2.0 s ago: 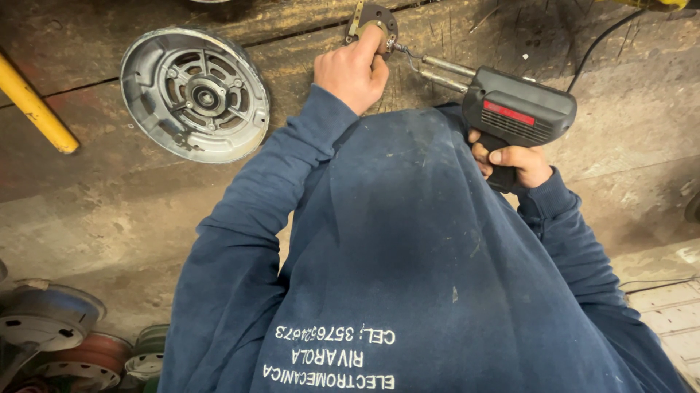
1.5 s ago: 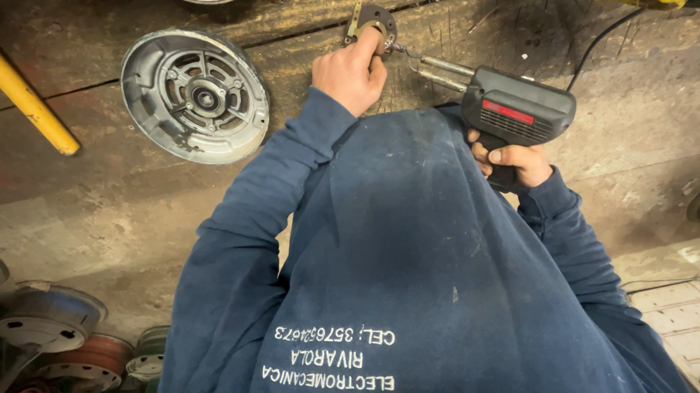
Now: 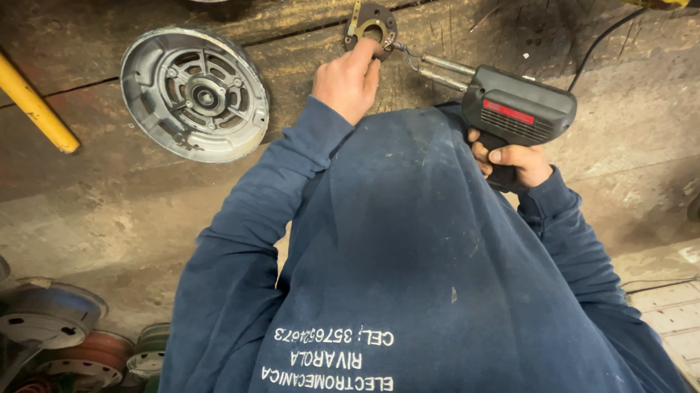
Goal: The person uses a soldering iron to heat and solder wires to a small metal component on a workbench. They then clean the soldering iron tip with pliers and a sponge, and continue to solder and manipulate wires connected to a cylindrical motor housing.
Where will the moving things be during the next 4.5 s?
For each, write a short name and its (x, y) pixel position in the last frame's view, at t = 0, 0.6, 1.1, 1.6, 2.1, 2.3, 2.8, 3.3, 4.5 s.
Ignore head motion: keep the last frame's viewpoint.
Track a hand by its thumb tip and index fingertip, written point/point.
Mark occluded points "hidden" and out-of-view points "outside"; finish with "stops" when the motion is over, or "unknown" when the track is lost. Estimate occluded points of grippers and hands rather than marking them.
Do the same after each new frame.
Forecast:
black soldering gun with red label: (509, 109) (507, 110) (500, 111) (498, 113) (497, 114) (495, 114) (495, 115) (524, 118) (579, 164)
dark ring-shaped switch plate: (372, 28) (369, 30) (358, 40) (358, 39) (359, 37) (357, 36) (359, 37) outside outside
left hand: (376, 59)/(373, 52) (375, 59)/(371, 53) (363, 76)/(362, 63) (365, 69)/(361, 64) (367, 67)/(362, 60) (367, 65)/(363, 58) (368, 65)/(364, 58) (373, 94)/(361, 58) (561, 171)/(611, 135)
right hand: (498, 157)/(475, 135) (495, 158)/(474, 136) (492, 158)/(468, 139) (490, 159)/(466, 139) (487, 162)/(465, 140) (485, 161)/(463, 140) (485, 162)/(464, 141) (502, 165)/(481, 137) (565, 153)/(582, 144)

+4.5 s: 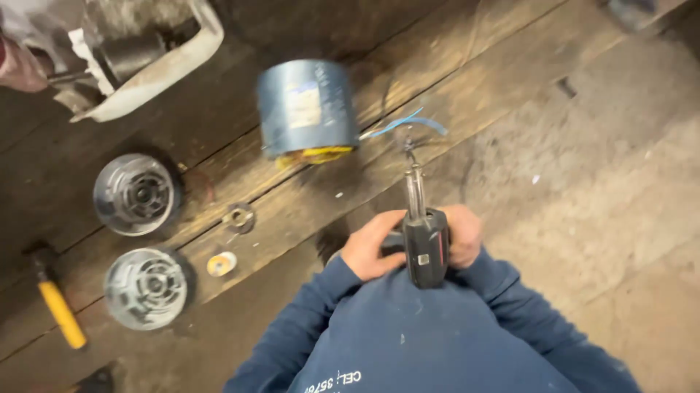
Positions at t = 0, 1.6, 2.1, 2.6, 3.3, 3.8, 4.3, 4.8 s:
black soldering gun with red label: (424, 240) hidden hidden (476, 25) outside outside outside outside
right hand: (424, 237)/(426, 225) outside unknown

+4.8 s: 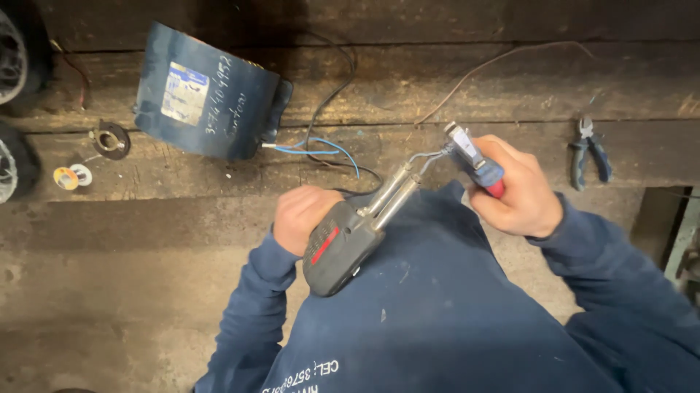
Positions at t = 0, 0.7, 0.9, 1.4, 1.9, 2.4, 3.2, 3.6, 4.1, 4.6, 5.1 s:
black soldering gun with red label: (345, 241) (278, 207) (271, 207) (326, 245) (336, 257) (337, 253) (296, 225) (321, 239) (340, 248) (338, 247) (299, 216)
pliers with red and blue handles: (475, 160) (406, 92) (413, 37) (485, 157) (505, 190) (495, 179) (434, 116) (463, 165) (481, 174) (476, 167) (444, 138)
left hand: (342, 224)/(342, 202) (306, 254)/(319, 223) (311, 242)/(316, 214) (320, 232)/(319, 208) (317, 234)/(324, 214) (326, 235)/(327, 213) (335, 252)/(337, 223) (325, 229)/(324, 207) (333, 232)/(327, 210) (341, 236)/(341, 213) (332, 259)/(342, 231)
right hand: (477, 190)/(461, 149) (402, 73)/(396, 39) (400, 46)/outside (498, 203)/(476, 175) (520, 231)/(495, 192) (515, 220)/(489, 186) (431, 149)/(423, 111) (476, 204)/(448, 167) (500, 214)/(463, 144) (493, 206)/(464, 148) (441, 146)/(440, 102)

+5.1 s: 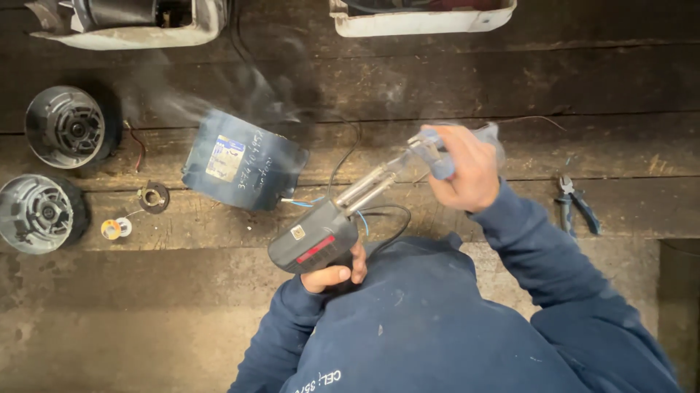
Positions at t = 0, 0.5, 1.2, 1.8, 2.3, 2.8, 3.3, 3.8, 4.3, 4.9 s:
black soldering gun with red label: (317, 236) (313, 250) (350, 260) (322, 240) (301, 234) (347, 249) (352, 252) (321, 237) (301, 232) (343, 249)
pliers with red and blue handles: (434, 154) (444, 175) (458, 176) (444, 155) (439, 129) (449, 173) (445, 172) (432, 155) (419, 133) (443, 174)
left hand: (347, 274)/(355, 250) (338, 249)/(339, 232) (346, 245)/(340, 228) (355, 272)/(358, 239) (337, 258)/(338, 234) (343, 237)/(338, 217) (349, 238)/(344, 221) (351, 274)/(358, 249) (338, 258)/(340, 233) (343, 237)/(339, 218)
right hand: (435, 167)/(428, 129) (454, 210)/(437, 170) (474, 214)/(451, 168) (449, 176)/(440, 142) (435, 166)/(428, 132) (463, 212)/(439, 170) (458, 209)/(440, 179) (435, 169)/(425, 138) (419, 168)/(409, 129) (456, 210)/(437, 155)

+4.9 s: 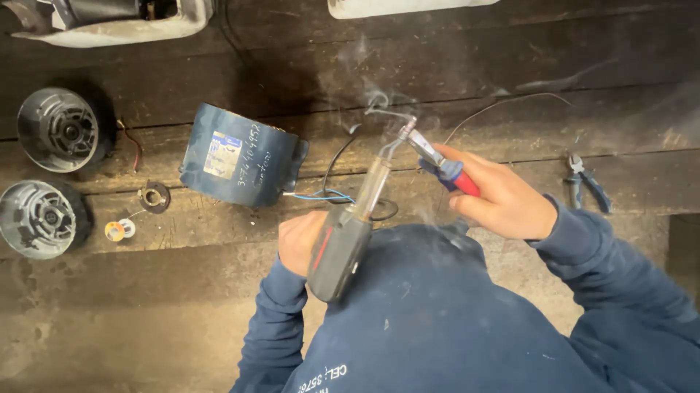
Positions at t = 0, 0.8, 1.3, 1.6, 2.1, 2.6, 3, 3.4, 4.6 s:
black soldering gun with red label: (341, 247) (333, 251) (323, 228) (313, 240) (348, 261) (354, 260) (354, 262) (341, 252) (346, 248)
pliers with red and blue handles: (443, 167) (434, 154) (423, 126) (438, 158) (465, 173) (466, 175) (462, 173) (446, 152) (453, 165)
left hand: (341, 234)/(336, 215) (361, 251)/(359, 233) (351, 265)/(360, 239) (343, 249)/(346, 235) (349, 255)/(346, 232) (345, 248)/(342, 229) (346, 249)/(343, 230) (368, 270)/(369, 244) (344, 244)/(341, 220)
right hand: (457, 205)/(436, 148) (443, 182)/(427, 137) (422, 140)/(428, 98) (440, 191)/(424, 160) (479, 208)/(454, 163) (488, 207)/(456, 156) (486, 202)/(454, 159) (459, 182)/(440, 137) (473, 197)/(452, 144)

